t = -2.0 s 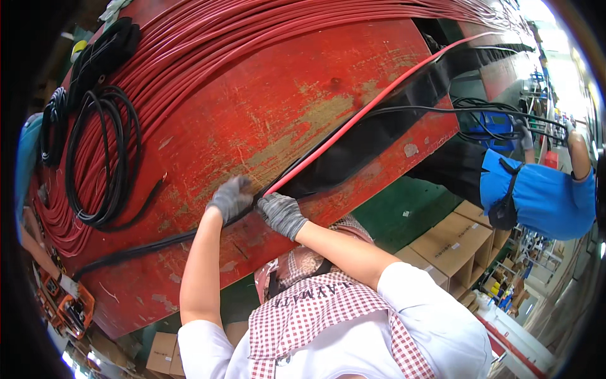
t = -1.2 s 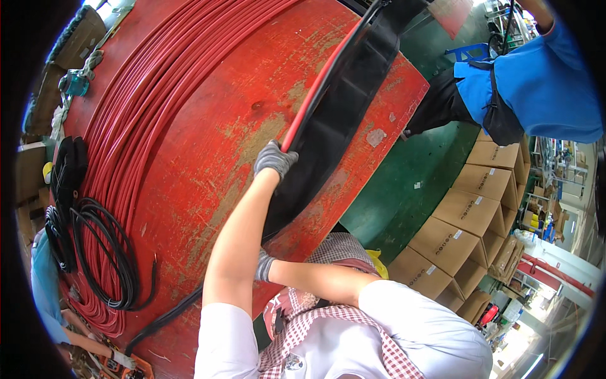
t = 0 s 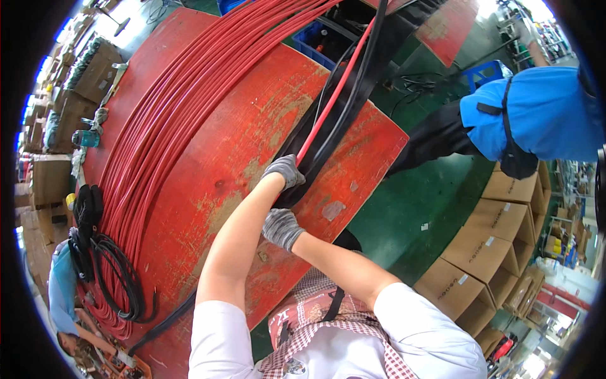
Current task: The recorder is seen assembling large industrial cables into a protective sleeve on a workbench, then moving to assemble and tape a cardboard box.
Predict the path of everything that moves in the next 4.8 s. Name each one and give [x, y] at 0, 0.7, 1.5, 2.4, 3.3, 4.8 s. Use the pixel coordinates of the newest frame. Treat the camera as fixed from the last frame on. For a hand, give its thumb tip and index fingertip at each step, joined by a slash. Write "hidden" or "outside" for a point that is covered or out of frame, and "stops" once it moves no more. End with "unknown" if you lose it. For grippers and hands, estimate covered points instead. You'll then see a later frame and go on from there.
black zippered cable sleeve: [308, 171] [305, 157] [357, 113] [402, 74] [399, 63] [428, 33]
red hose: [322, 118] [339, 91] [376, 65] [392, 57] [400, 44] [422, 27]
thick black cable: [348, 109] [347, 74] [387, 39] [394, 42] [395, 38] [424, 20]
left hand: [304, 179]/[292, 162] [284, 207]/[270, 189] [300, 189]/[287, 178] [368, 125]/[356, 118] [387, 66]/[383, 69] [411, 27]/[406, 25]
right hand: [266, 221]/[267, 220] [312, 138]/[318, 141] [357, 103]/[361, 105] [379, 100]/[381, 103] [380, 102]/[377, 102] [406, 42]/[404, 45]

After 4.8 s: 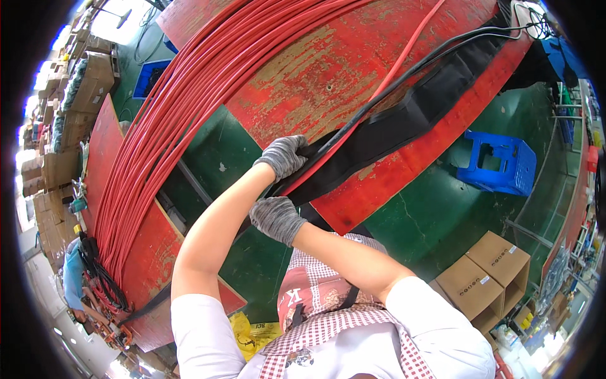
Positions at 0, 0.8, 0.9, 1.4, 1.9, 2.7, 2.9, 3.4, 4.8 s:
black zippered cable sleeve: [341, 161] [381, 140] [383, 130] [379, 138] [389, 129] [404, 106] [414, 90] [443, 80] [481, 42]
red hose: [355, 128] [389, 87] [389, 82] [384, 87] [390, 78] [403, 42] [403, 42] [424, 23] [477, 37]
thick black cable: [365, 111] [408, 81] [406, 78] [401, 83] [406, 79] [420, 60] [420, 60] [452, 38] [489, 46]
left hand: [302, 158]/[305, 144] [341, 136]/[339, 129] [339, 133]/[336, 125] [338, 129]/[343, 119] [297, 163]/[301, 144] [288, 186]/[280, 168] [295, 193]/[285, 175] [429, 47]/[414, 26] [479, 45]/[471, 39]
right hand: [260, 213]/[262, 213] [312, 179]/[317, 179] [317, 169]/[321, 170] [314, 157]/[321, 158] [320, 151]/[326, 151] [442, 64]/[453, 55] [442, 56]/[455, 47] [491, 50]/[491, 49] [505, 43]/[502, 36]

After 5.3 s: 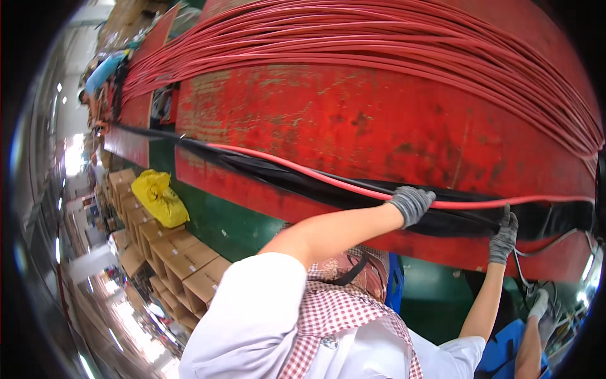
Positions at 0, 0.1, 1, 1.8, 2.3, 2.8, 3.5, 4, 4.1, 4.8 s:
black zippered cable sleeve: [360, 194] [356, 196] [309, 200] [318, 173] [303, 162] [303, 162] [341, 159] [361, 168] [366, 169] [414, 173]
red hose: [379, 195] [375, 192] [321, 162] [353, 168] [367, 167] [432, 181] [432, 181] [432, 181] [432, 181] [501, 198]
thick black cable: [454, 215] [456, 213] [413, 225] [416, 211] [449, 210] [420, 195] [420, 195] [420, 195] [420, 195] [547, 237]
left hand: [421, 204]/[425, 198] [422, 202]/[426, 196] [283, 194]/[272, 177] [273, 178]/[279, 169] [259, 181]/[264, 169] [191, 151]/[187, 139] [220, 144]/[217, 139] [225, 153]/[222, 140] [223, 154]/[220, 140] [270, 167]/[275, 146]
right hand: [498, 230]/[506, 207] [493, 220]/[495, 195] [310, 184]/[318, 173] [354, 185]/[354, 167] [400, 190]/[406, 174] [287, 162]/[288, 157] [223, 147]/[231, 142] [216, 157]/[222, 152] [217, 156]/[222, 153] [424, 190]/[427, 194]

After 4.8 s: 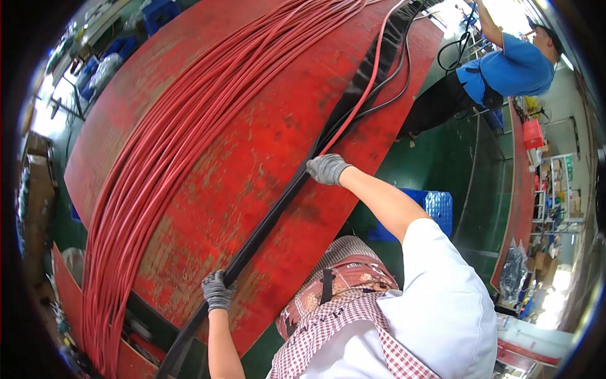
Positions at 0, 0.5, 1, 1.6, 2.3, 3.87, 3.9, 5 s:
black zippered cable sleeve: [298, 180] [321, 130] [342, 109] [358, 89] [368, 82] [386, 66] [386, 64] [396, 64]
red hose: [350, 118] [343, 88] [356, 65] [365, 48] [372, 47] [379, 55] [379, 55] [391, 55]
thick black cable: [379, 87] [400, 69] [403, 42] [398, 24] [415, 26] stops
left hand: [235, 285]/[221, 271] [308, 180]/[295, 162] [343, 128]/[334, 112] [370, 87]/[360, 78] [375, 80]/[366, 77] [396, 62]/[389, 65] [398, 60]/[391, 63] [411, 58]/[401, 59]
right hand: [311, 173]/[315, 173] [356, 113]/[355, 114] [373, 86]/[372, 87] [384, 67]/[383, 68] [393, 49]/[393, 50] [399, 48]/[400, 50] [401, 46]/[402, 49] [407, 52]/[409, 51]

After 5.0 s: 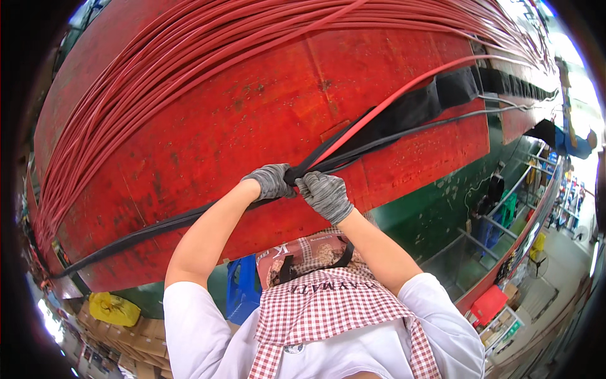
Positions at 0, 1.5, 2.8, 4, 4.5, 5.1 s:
black zippered cable sleeve: [346, 147] [381, 127] [398, 121] [427, 93] [422, 112] [429, 105]
red hose: [360, 125] [379, 102] [379, 102] [379, 102] [379, 102] [401, 62]
thick black cable: [388, 139] [415, 134] [496, 109] stops
left hand: [296, 198]/[291, 182] [288, 192]/[282, 167] [331, 164]/[322, 133] [426, 142]/[418, 117] [448, 131]/[441, 107] [424, 90]/[414, 71]
right hand: [302, 181]/[309, 183] [347, 149]/[353, 148] [460, 99]/[461, 87] [495, 84]/[503, 88] [507, 92]/[509, 93] [481, 89]/[480, 78]

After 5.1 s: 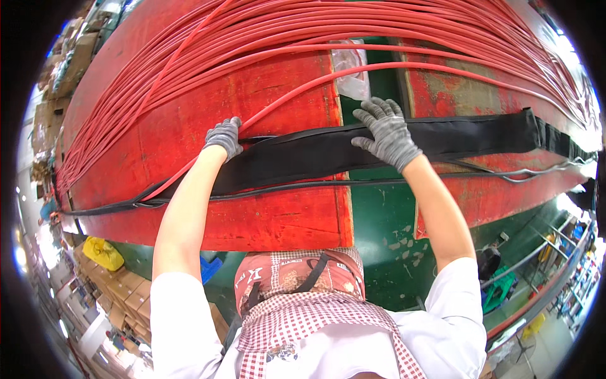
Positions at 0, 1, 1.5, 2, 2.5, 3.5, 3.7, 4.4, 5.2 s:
black zippered cable sleeve: [327, 153] [371, 152] [341, 155] stops
red hose: [284, 99] [331, 88] [283, 114] [242, 145] [242, 145] [242, 145] [242, 145] [242, 145] [306, 157]
thick black cable: [331, 183] [331, 183] [331, 183] [331, 183] [331, 183] [275, 241] [334, 234] [328, 169] [324, 163]
left hand: [242, 147]/[237, 123] [289, 129]/[287, 101] [282, 153]/[280, 140] [294, 153]/[295, 136] [183, 195]/[180, 196] [258, 217]/[264, 229] [251, 208]/[257, 219] [242, 187]/[245, 191] [265, 172]/[262, 176]
right hand: [361, 136]/[365, 115] [403, 149]/[434, 169] [380, 180]/[383, 177] [331, 122]/[324, 97] [283, 164]/[281, 153] [288, 230]/[299, 216] [403, 224]/[411, 217] [450, 161]/[456, 158] [358, 153]/[363, 130]

